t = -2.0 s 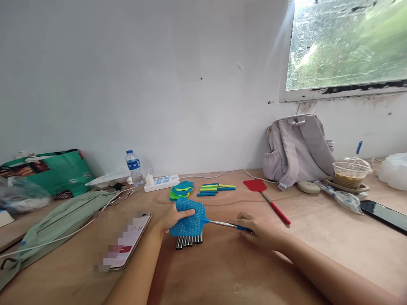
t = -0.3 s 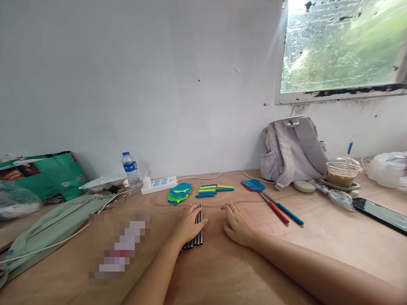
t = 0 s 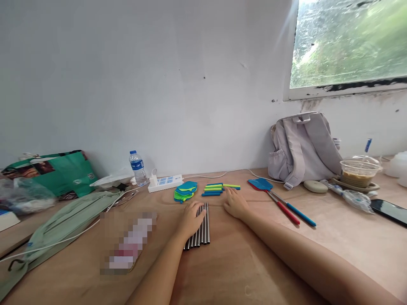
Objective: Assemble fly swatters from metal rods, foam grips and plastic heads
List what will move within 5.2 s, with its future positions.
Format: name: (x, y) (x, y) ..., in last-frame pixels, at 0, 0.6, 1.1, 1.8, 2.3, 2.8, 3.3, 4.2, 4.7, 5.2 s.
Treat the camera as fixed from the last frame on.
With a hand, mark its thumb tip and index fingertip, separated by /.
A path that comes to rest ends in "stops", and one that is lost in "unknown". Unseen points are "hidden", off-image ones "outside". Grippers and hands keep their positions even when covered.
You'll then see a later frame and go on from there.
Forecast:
blue plastic swatter head: (188, 185) (190, 184) (186, 189) (178, 202) (182, 210) (178, 208) (171, 201) (203, 213) stops
blue foam grip: (231, 189) (228, 190) (231, 195) (233, 205) (250, 226) stops
metal rod: (208, 224) (208, 224) (208, 224) (208, 224) (208, 224) (215, 219) (219, 216) (242, 216) stops
left hand: (203, 210)/(204, 205) (184, 194)/(188, 185) (181, 196)/(185, 191) (175, 209)/(181, 204) (182, 214)/(187, 208) (181, 205)/(185, 202) (175, 197)/(176, 194) (217, 213)/(215, 212) stops
right hand: (227, 203)/(224, 189) (228, 198)/(228, 192) (234, 198)/(230, 195) (238, 207)/(230, 204) (227, 229)/(216, 224) (211, 234)/(211, 233) (218, 227)/(211, 222) (255, 221)/(248, 218) stops

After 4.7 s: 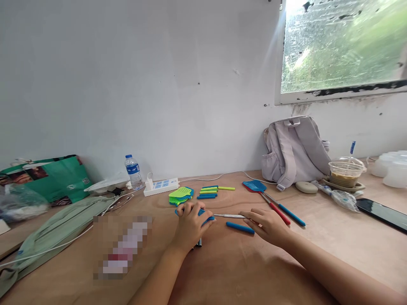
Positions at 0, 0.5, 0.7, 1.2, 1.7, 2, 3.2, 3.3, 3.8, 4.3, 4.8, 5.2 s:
blue plastic swatter head: (196, 214) (195, 213) (196, 214) (190, 215) (191, 215) (182, 203) (158, 217) (159, 217) (160, 218) (169, 207) (176, 200) (169, 215)
blue foam grip: (240, 227) (240, 227) (240, 227) (240, 227) (240, 227) (240, 223) (241, 210) (240, 210) (238, 213) (233, 226) (233, 221) (234, 230)
metal rod: (231, 216) (230, 218) (230, 218) (232, 220) (232, 220) (216, 217) (206, 215) (206, 215) (205, 215) (202, 217) (211, 213) (210, 225)
left hand: (213, 219)/(210, 217) (211, 217)/(210, 216) (211, 218)/(210, 217) (215, 219)/(211, 221) (214, 218)/(212, 218) (229, 226)/(236, 214) (215, 220)/(212, 218) (214, 220)/(211, 217) (214, 219)/(211, 218) (223, 237)/(224, 214) (200, 212)/(206, 209) (195, 217)/(198, 229)
right hand: (246, 221)/(239, 216) (246, 221)/(239, 217) (246, 222)/(239, 219) (247, 223)/(241, 221) (243, 221)/(239, 221) (230, 226)/(227, 225) (246, 210)/(247, 208) (244, 210)/(245, 208) (242, 213)/(243, 211) (234, 229)/(231, 225) (235, 224)/(227, 222) (236, 234)/(227, 229)

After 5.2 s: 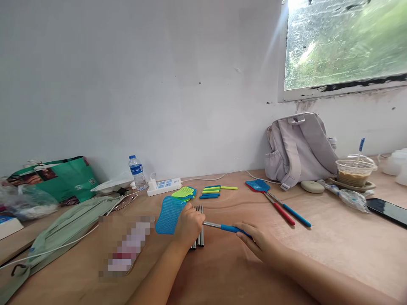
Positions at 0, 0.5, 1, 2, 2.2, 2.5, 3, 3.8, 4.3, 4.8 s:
blue plastic swatter head: (170, 215) (174, 220) (176, 210) (258, 180) stops
blue foam grip: (235, 230) (235, 234) (231, 233) (283, 210) (291, 206) stops
metal rod: (212, 225) (214, 229) (213, 225) (265, 197) (274, 193) stops
metal rod: (184, 234) (184, 234) (184, 234) (184, 234) (184, 234) (184, 234) (182, 231) (179, 231) (187, 202) (183, 212)
blue foam grip: (209, 197) (209, 197) (209, 197) (209, 197) (209, 197) (209, 197) (208, 198) (212, 197) (237, 213) (243, 211)
left hand: (197, 217)/(199, 228) (201, 222)/(204, 234) (202, 219)/(206, 229) (189, 215)/(189, 214) (185, 216)/(186, 215) (183, 219)/(183, 223) (186, 221)/(184, 223) (185, 220)/(184, 226) (184, 206)/(184, 209) (181, 206)/(182, 206)
right hand: (238, 234)/(228, 229) (240, 239)/(228, 232) (232, 239)/(227, 235) (262, 202)/(259, 202) (236, 223)/(232, 222) (223, 211)/(218, 206) (215, 200)/(212, 198) (217, 200)/(215, 199) (229, 218)/(231, 216) (242, 213)/(234, 209)

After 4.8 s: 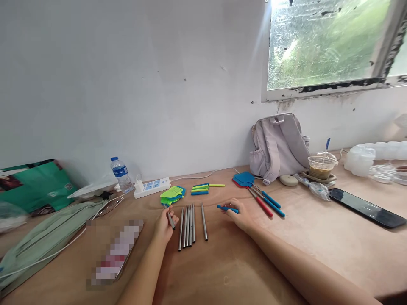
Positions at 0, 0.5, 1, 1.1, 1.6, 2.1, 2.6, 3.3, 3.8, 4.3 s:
metal rod: (170, 219) (170, 220) (168, 221) (169, 223) (173, 212) (190, 212) (194, 210) (199, 216) (198, 212) (197, 213)
blue foam grip: (228, 208) (207, 198) stops
lime green foam grip: (217, 185) (217, 185) (217, 185) (218, 186) (222, 189) (224, 214) (226, 214) (223, 224) (222, 220) (220, 218)
left hand: (171, 207)/(172, 208) (171, 208)/(173, 210) (167, 210)/(169, 212) (167, 211)/(169, 212) (170, 209)/(168, 211) (189, 208)/(184, 211) (192, 207)/(187, 209) (207, 221)/(202, 216) (205, 215)/(201, 212) (202, 214)/(200, 212)
right hand: (228, 210)/(221, 207) (210, 199)/(207, 197) (221, 188)/(218, 185) (222, 188)/(220, 185) (220, 192)/(220, 192) (219, 216)/(222, 215) (222, 217)/(221, 215) (221, 227)/(216, 224) (220, 224)/(215, 220) (218, 222)/(215, 219)

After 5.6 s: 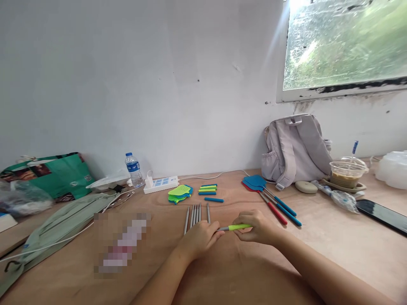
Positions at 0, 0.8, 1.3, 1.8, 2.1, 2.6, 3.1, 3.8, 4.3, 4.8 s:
metal rod: (221, 229) (225, 204) (221, 208) (216, 214) (215, 216) (214, 223) (212, 221) (270, 191) stops
lime green foam grip: (240, 226) (244, 214) (239, 217) (238, 222) (238, 221) (232, 228) (229, 229) (285, 201) (286, 204) (286, 204)
lime green plastic swatter head: (179, 190) (177, 193) (174, 200) (185, 208) (183, 210) (179, 216) (174, 206) (256, 180) stops
left hand: (221, 234)/(217, 237) (177, 203)/(182, 193) (176, 206)/(184, 199) (196, 206)/(202, 207) (196, 208)/(200, 212) (195, 220)/(199, 225) (194, 212)/(198, 218) (178, 209)/(179, 200) (181, 207)/(185, 205) (206, 232)/(218, 240)
right hand: (240, 231)/(234, 231) (240, 215)/(241, 215) (238, 217)/(239, 219) (233, 223)/(233, 221) (234, 223)/(232, 221) (231, 229)/(227, 229) (226, 231)/(221, 228) (278, 196)/(276, 198) (240, 209)/(235, 207) (221, 201)/(217, 195)

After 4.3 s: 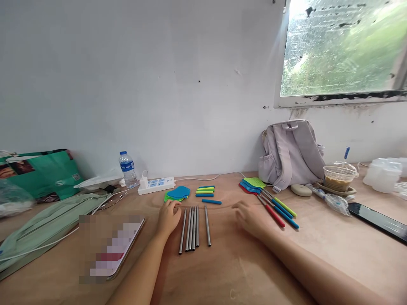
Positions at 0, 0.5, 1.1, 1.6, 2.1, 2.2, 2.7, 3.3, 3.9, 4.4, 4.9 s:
blue foam grip: (212, 202) (214, 201) (237, 215) (240, 218) (240, 220) (239, 220) (238, 223) (238, 225) (236, 230) (237, 227) (244, 228)
metal rod: (207, 225) (208, 225) (211, 228) (218, 228) (198, 217) (198, 217) (199, 220) (201, 223) (203, 225) (208, 219) (214, 223)
left hand: (178, 208)/(182, 206) (205, 235)/(217, 242) (218, 236)/(223, 242) (223, 234)/(230, 237) (208, 218)/(217, 213) (209, 219)/(218, 214) (212, 223)/(219, 218) (215, 226)/(221, 224) (224, 246)/(233, 230) (200, 220)/(198, 224) (207, 224)/(203, 228)
right hand: (239, 210)/(233, 208) (219, 202)/(215, 196) (239, 215)/(234, 215) (240, 215)/(239, 222) (238, 221)/(234, 225) (237, 222)/(233, 226) (236, 225)/(237, 233) (236, 227)/(235, 232) (231, 234)/(227, 233) (235, 229)/(234, 230) (242, 231)/(238, 231)

